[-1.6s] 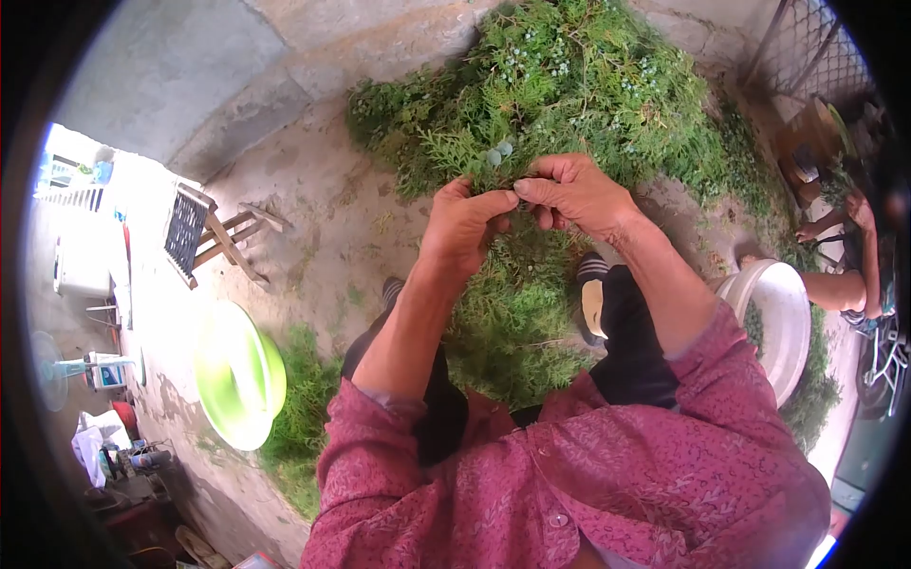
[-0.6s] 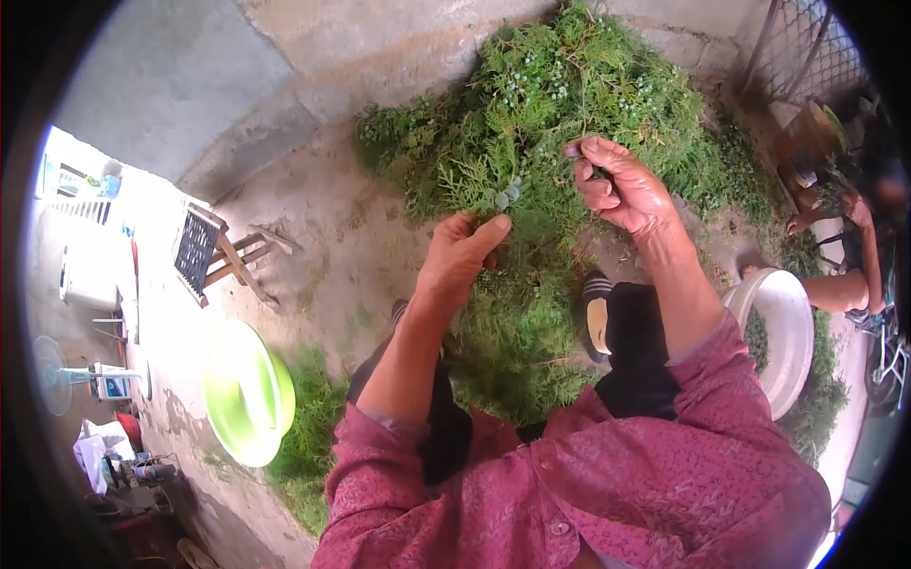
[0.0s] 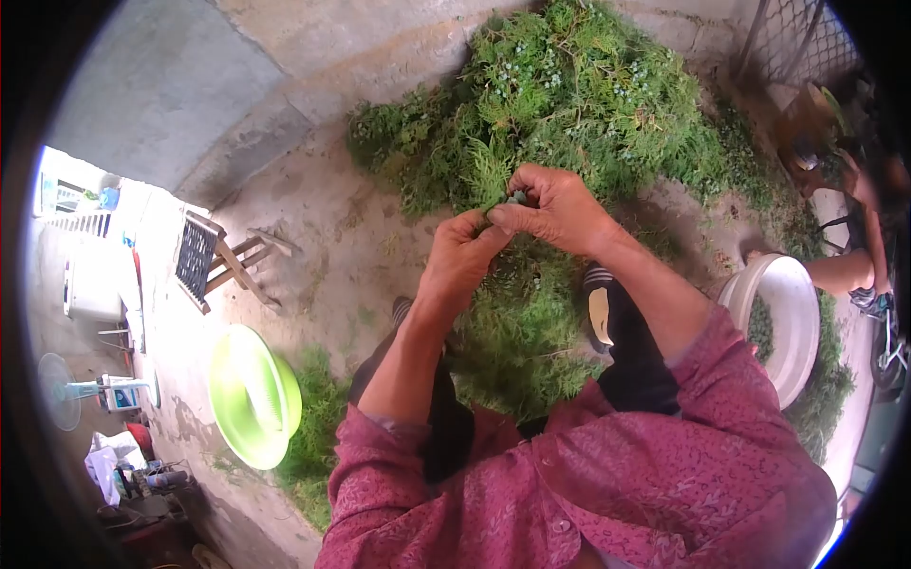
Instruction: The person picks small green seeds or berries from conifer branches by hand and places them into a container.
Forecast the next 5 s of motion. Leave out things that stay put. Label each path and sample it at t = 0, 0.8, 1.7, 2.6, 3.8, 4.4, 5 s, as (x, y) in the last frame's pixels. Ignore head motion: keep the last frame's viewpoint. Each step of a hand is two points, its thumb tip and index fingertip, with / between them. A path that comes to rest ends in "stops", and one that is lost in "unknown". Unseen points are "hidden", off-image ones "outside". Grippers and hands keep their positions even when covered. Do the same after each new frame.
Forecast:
small conifer sprig: (490, 182) (470, 189) (483, 183) (472, 188) (467, 172) (460, 190) (515, 241)
handful of green berries: (578, 166) (564, 170) hidden hidden (548, 209) (515, 233) hidden
left hand: (508, 224)/(513, 228) (472, 229)/(476, 226) (480, 226)/(482, 226) (481, 224)/(487, 224) (465, 209)/(470, 218) (469, 219)/(478, 228) (496, 279)/(489, 288)
right hand: (500, 216)/(516, 203) (550, 150)/(547, 158) (525, 173)/(530, 174) (500, 214)/(491, 194) (525, 196)/(519, 194) (492, 219)/(492, 221) (549, 190)/(548, 180)

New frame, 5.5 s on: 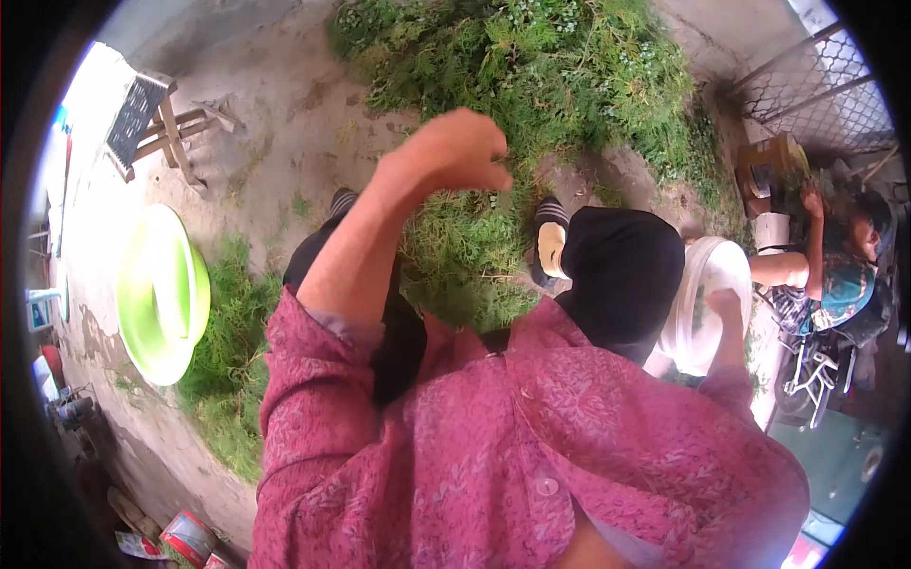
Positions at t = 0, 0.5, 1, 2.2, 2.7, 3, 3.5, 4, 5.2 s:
large conifer branch with berries: hidden hidden hidden (585, 97) (567, 74) (548, 75) (539, 80) (518, 67) (491, 48)
left hand: (498, 188)/(488, 161) (483, 54)/(465, 51) (442, 39)/(428, 44) (558, 42)/(569, 53) (571, 80)/(565, 88) (559, 85)/(549, 90) (568, 97)/(553, 100) (556, 85)/(544, 89) (504, 36)/(498, 52)
right hand: (714, 287)/(719, 285) (560, 131)/(560, 115) (478, 176)/(472, 171) (622, 82)/(596, 45) (629, 58)/(615, 52) (618, 69)/(607, 52) (582, 88)/(581, 77) (559, 61)/(555, 62) (560, 78)/(553, 76)

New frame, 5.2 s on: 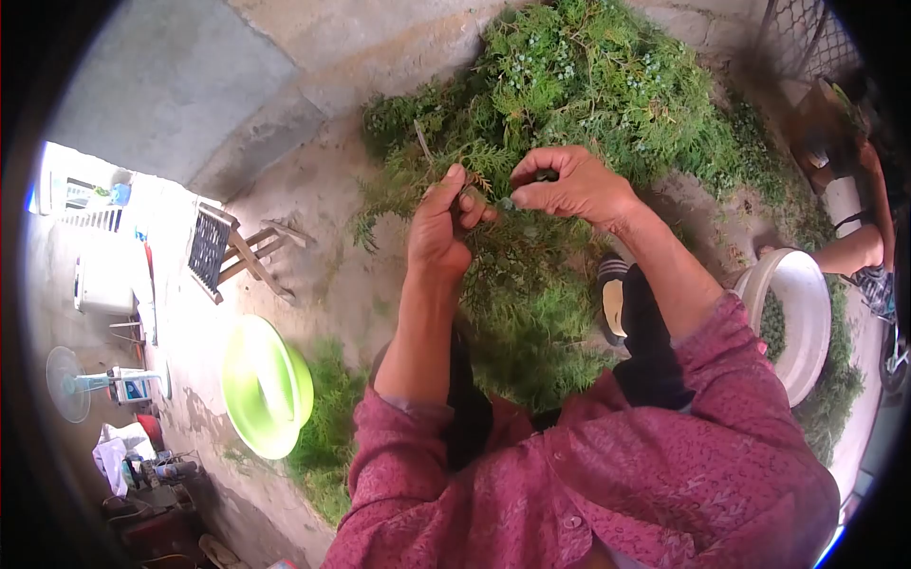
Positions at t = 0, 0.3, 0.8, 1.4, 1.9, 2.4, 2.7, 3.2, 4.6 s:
large conifer branch with berries: (448, 185) (444, 189) (476, 194) (450, 188) (453, 185) (455, 185) (426, 194) (426, 192) (434, 188)
handful of green berries: (544, 176) (530, 188) (548, 176) (571, 161) (545, 181) (573, 150) (589, 133) (553, 169) (554, 175)
left hand: (456, 167)/(457, 185) (457, 173)/(463, 182) (521, 217)/(520, 207) (482, 201)/(481, 196) (479, 197)/(480, 194) (483, 194)/(486, 193) (451, 195)/(454, 195) (435, 191)/(444, 188) (453, 200)/(448, 191)
right hand: (515, 195)/(517, 185) (508, 209)/(506, 203) (523, 190)/(519, 188) (552, 137)/(544, 139) (523, 198)/(522, 186) (523, 157)/(528, 168) (571, 111)/(567, 117) (537, 140)/(525, 151) (531, 146)/(532, 148)

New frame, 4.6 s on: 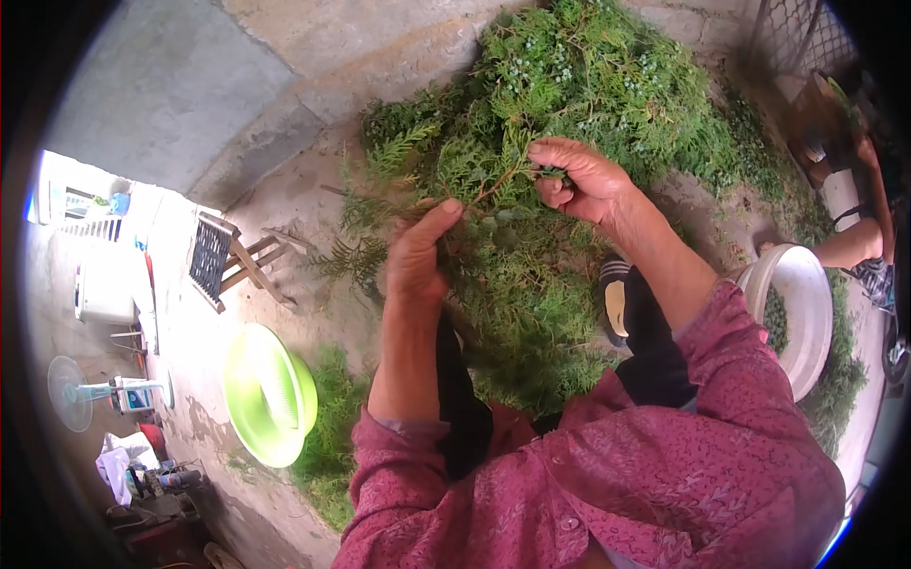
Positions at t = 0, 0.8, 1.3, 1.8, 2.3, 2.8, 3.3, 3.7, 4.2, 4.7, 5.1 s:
large conifer branch with berries: (438, 193) (449, 190) (449, 196) (451, 200) (451, 199) (452, 197) (459, 204) (449, 198) (443, 172) (470, 199) (493, 199)
handful of green berries: (557, 178) (574, 164) (587, 174) (572, 181) (559, 187) (591, 158) (565, 180) (546, 195) hidden hidden hidden
left hand: (457, 205)/(452, 195) (467, 208)/(463, 197) (469, 210)/(462, 199) (470, 218)/(462, 201) (473, 219)/(464, 204) (463, 218)/(450, 203) (482, 230)/(476, 209) (480, 224)/(475, 208) (467, 195)/(462, 189) (490, 204)/(477, 195) (474, 214)/(459, 211)
right hand: (533, 149)/(534, 152) (568, 133)/(566, 139) (561, 149)/(549, 145) (543, 200)/(525, 180) (542, 209)/(537, 197) (582, 129)/(570, 137) (542, 204)/(523, 196) (536, 212)/(519, 206) (668, 157)/(667, 148) (796, 313)/(800, 308) (633, 249)/(629, 237)

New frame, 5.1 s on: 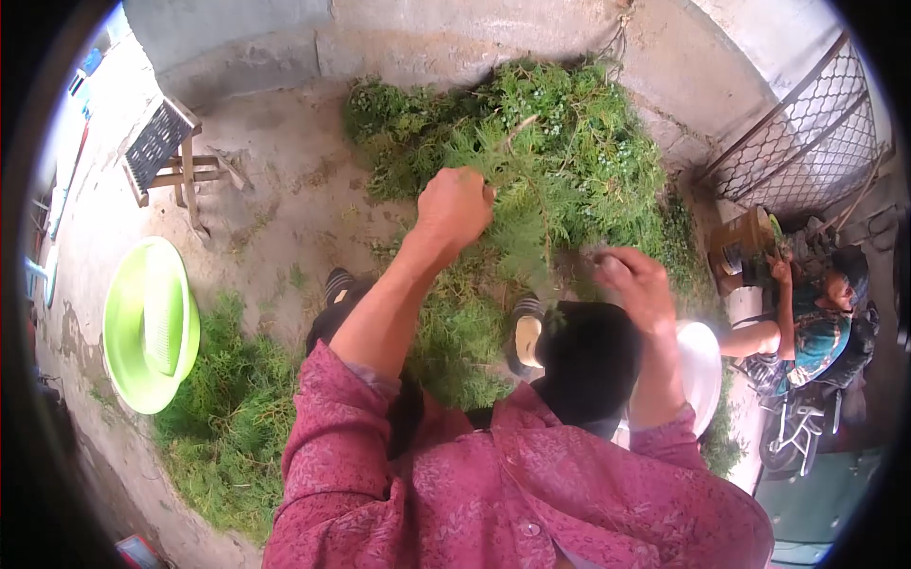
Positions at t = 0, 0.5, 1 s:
large conifer branch with berries: (510, 192) (495, 203) (504, 190)
left hand: (488, 197)/(474, 190) (474, 197)/(464, 182) (528, 201)/(525, 190)
right hand: (611, 264)/(604, 257) (521, 220)/(513, 234) (505, 232)/(517, 231)

